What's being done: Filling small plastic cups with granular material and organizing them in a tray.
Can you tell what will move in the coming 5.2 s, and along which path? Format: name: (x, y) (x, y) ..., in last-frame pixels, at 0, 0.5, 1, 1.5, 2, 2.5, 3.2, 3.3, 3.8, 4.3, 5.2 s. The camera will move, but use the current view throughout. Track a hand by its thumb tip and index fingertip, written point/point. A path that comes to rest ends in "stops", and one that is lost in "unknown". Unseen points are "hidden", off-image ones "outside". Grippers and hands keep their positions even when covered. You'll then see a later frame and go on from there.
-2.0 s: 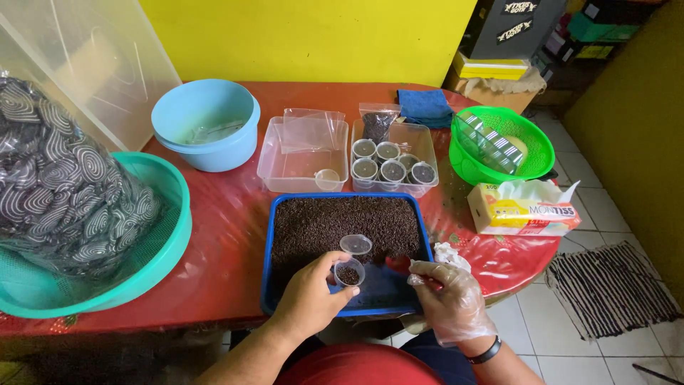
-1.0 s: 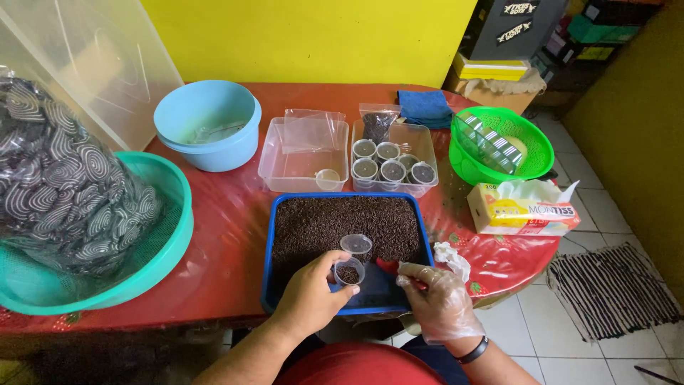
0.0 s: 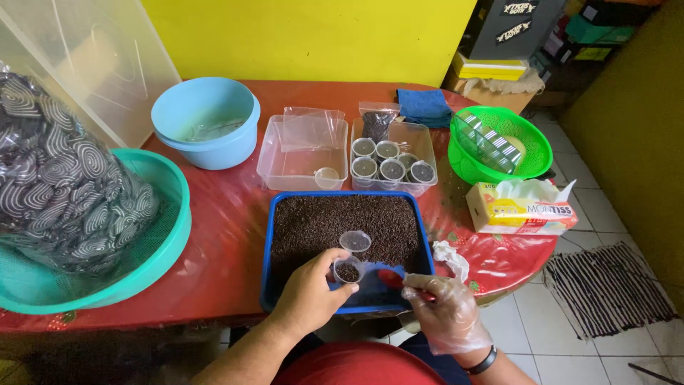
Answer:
red plastic spoon: (401, 282) (408, 265) (382, 271) (409, 272) (408, 266) (408, 281) (422, 268) (419, 268) (412, 287) (421, 283) (386, 274)
right hand: (408, 291)/(406, 283) (413, 276)/(412, 265) (394, 296)/(388, 286) (417, 282)/(416, 271) (417, 280)/(415, 272) (418, 288)/(418, 278) (431, 280)/(428, 269) (430, 279)/(427, 271) (424, 296)/(421, 288) (428, 289)/(428, 279) (396, 294)/(393, 285)

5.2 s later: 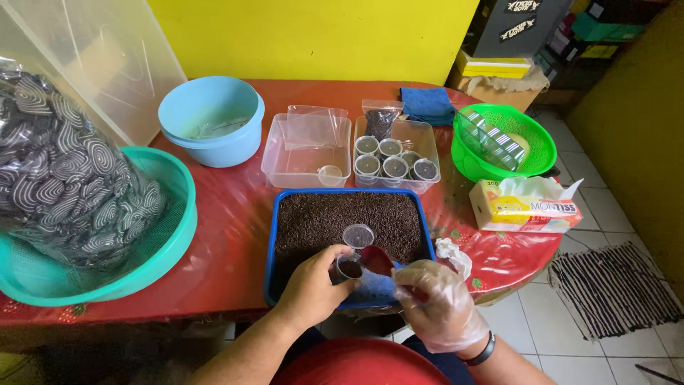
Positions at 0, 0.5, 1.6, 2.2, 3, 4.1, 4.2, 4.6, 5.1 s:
red plastic spoon: (389, 268) (418, 274) (409, 280) (415, 264) (414, 267) (408, 274) (410, 267) (411, 265) (410, 273)
right hand: (399, 288)/(396, 279) (429, 283)/(429, 274) (417, 290)/(419, 280) (424, 275)/(426, 266) (422, 273)/(423, 266) (417, 282)/(417, 274) (417, 275)/(419, 265) (423, 276)/(421, 265) (422, 281)/(423, 273)

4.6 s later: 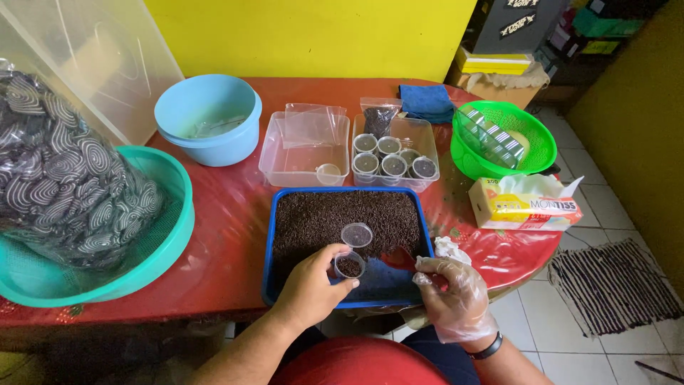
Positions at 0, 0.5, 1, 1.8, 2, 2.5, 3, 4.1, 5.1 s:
red plastic spoon: (410, 264) (409, 273) (407, 264) (404, 270) (395, 278) (408, 261) (397, 267) (387, 267) (414, 262)
right hand: (422, 275)/(420, 265) (421, 280)/(422, 272) (416, 270)/(417, 261) (417, 279)/(418, 270) (407, 286)/(408, 275) (418, 271)/(419, 260) (410, 284)/(410, 274) (406, 289)/(404, 280) (430, 274)/(427, 265)

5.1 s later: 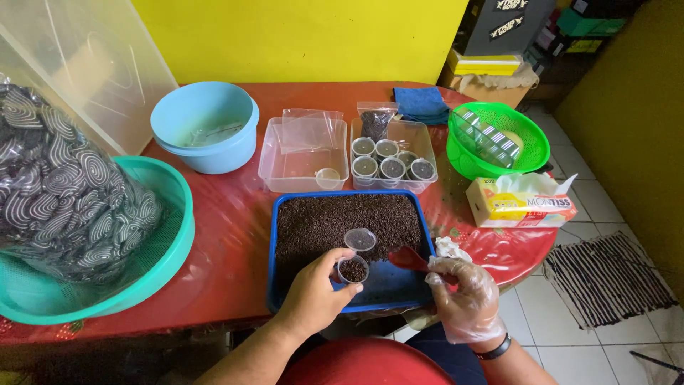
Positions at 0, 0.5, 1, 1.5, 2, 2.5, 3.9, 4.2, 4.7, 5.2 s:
red plastic spoon: (418, 264) (417, 270) (418, 262) (405, 262) (409, 281) (414, 273) (418, 253) (415, 252) (411, 258) (415, 260)
right hand: (434, 276)/(431, 267) (430, 278)/(430, 266) (430, 269)/(430, 260) (420, 279)/(420, 273) (407, 283)/(407, 273) (433, 275)/(432, 269) (432, 256)/(432, 248) (432, 259)/(430, 253) (429, 272)/(424, 258) (429, 261)/(428, 254)

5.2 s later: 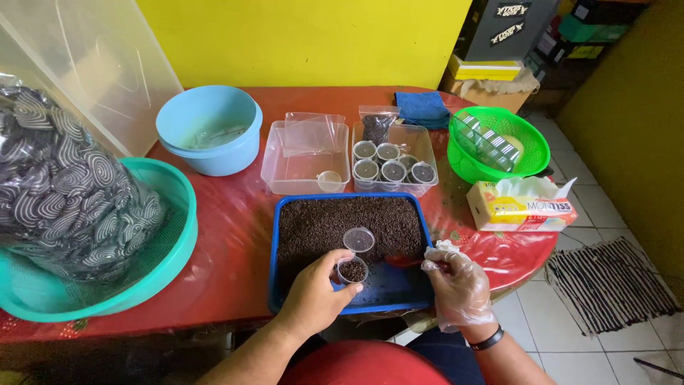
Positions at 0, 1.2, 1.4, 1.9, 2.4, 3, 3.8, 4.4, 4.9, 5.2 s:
red plastic spoon: (416, 262) (402, 271) (412, 270) (415, 269) (399, 274) (399, 271) (406, 273) (400, 265) (388, 271) (396, 267)
right hand: (429, 264)/(428, 257) (414, 273)/(413, 265) (431, 273)/(430, 265) (435, 272)/(440, 267) (416, 274)/(404, 279) (406, 272)/(393, 267) (414, 283)/(406, 276) (406, 268)/(402, 259) (399, 286)/(389, 275) (406, 284)/(399, 275)

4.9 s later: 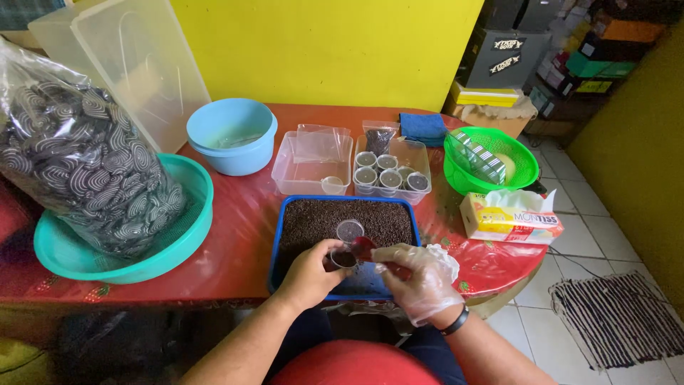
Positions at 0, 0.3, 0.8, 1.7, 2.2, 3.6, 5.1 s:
small clear plastic cup with hinged lid: (342, 259) (340, 255) (336, 250) (356, 264) (356, 261) (357, 264) (351, 255)
red plastic spoon: (373, 255) (378, 249) (404, 272) (392, 259) (409, 281) (407, 282) (403, 275)
left hand: (351, 272)/(346, 247) (349, 267)/(343, 243) (344, 266)/(337, 240) (368, 280)/(356, 255) (366, 278)/(356, 253) (365, 281)/(356, 255) (358, 271)/(353, 246)
right hand: (381, 269)/(373, 258) (386, 264)/(381, 256) (405, 281)/(403, 272) (400, 273)/(393, 263) (411, 282)/(408, 282) (410, 290)/(404, 283) (407, 283)/(405, 276)

